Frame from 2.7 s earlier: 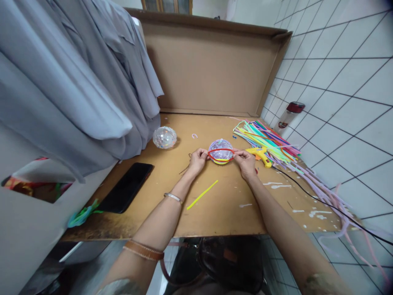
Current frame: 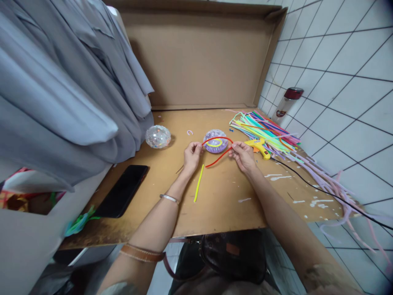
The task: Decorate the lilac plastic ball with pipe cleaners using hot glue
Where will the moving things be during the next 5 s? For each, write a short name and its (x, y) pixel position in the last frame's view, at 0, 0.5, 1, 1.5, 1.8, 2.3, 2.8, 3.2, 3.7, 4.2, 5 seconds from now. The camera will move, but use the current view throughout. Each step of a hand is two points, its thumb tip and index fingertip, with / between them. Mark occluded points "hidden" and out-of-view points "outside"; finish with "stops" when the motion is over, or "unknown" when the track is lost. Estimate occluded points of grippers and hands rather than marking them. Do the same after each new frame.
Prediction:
red pipe cleaner: (223, 138) (223, 137) (222, 137) (223, 138) (222, 138) (217, 153) (217, 153) (217, 151) stops
left hand: (202, 143)/(201, 148) (206, 143)/(203, 149) (207, 145)/(204, 150) (207, 146)/(203, 149) (208, 145)/(203, 148) (214, 151)/(212, 154) (216, 150)/(214, 153) (216, 152)/(215, 153) (220, 152)/(219, 152) (221, 152)/(219, 152) (219, 150)/(217, 152)
right hand: (231, 143)/(233, 146) (235, 140)/(239, 143) (234, 141)/(238, 143) (235, 139)/(240, 143) (236, 142)/(239, 143) (216, 153)/(214, 151) (217, 154)/(215, 159) (218, 152)/(217, 158) stops

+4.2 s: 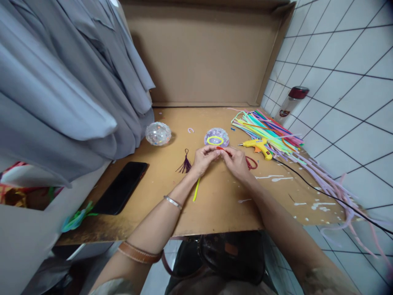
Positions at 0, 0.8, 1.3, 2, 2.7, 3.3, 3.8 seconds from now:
red pipe cleaner: (220, 148) (221, 148) (218, 149) (219, 149) (218, 150) (217, 152) (216, 140)
left hand: (222, 151)/(220, 151) (220, 149)/(218, 151) (220, 149)/(217, 150) (220, 149)/(218, 150) (219, 148)/(216, 153) (217, 151)/(213, 154) (202, 140)/(198, 145)
right hand: (221, 151)/(217, 156) (222, 150)/(218, 156) (221, 152)/(218, 158) (221, 152)/(218, 158) (220, 152)/(217, 158) (218, 154)/(214, 159) (227, 147)/(225, 148)

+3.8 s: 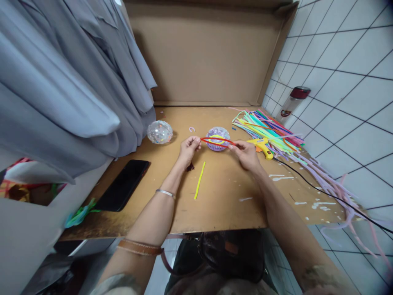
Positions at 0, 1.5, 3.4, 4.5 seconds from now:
left hand: (203, 138)/(200, 144) (207, 145)/(201, 148) stops

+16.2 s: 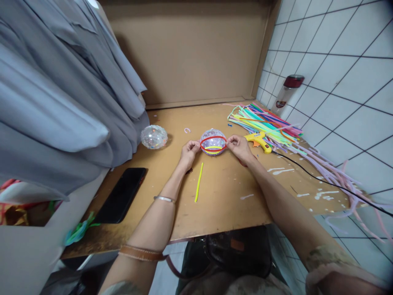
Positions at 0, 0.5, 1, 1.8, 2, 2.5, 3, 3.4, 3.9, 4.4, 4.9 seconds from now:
left hand: (202, 144)/(198, 147) (202, 144)/(199, 147) (203, 144)/(199, 147) (203, 144)/(200, 147) (203, 143)/(201, 146) (203, 143)/(201, 146) (203, 144)/(201, 146) (204, 143)/(200, 138) (203, 143)/(200, 139) (203, 143)/(200, 143) (201, 143)/(199, 146)

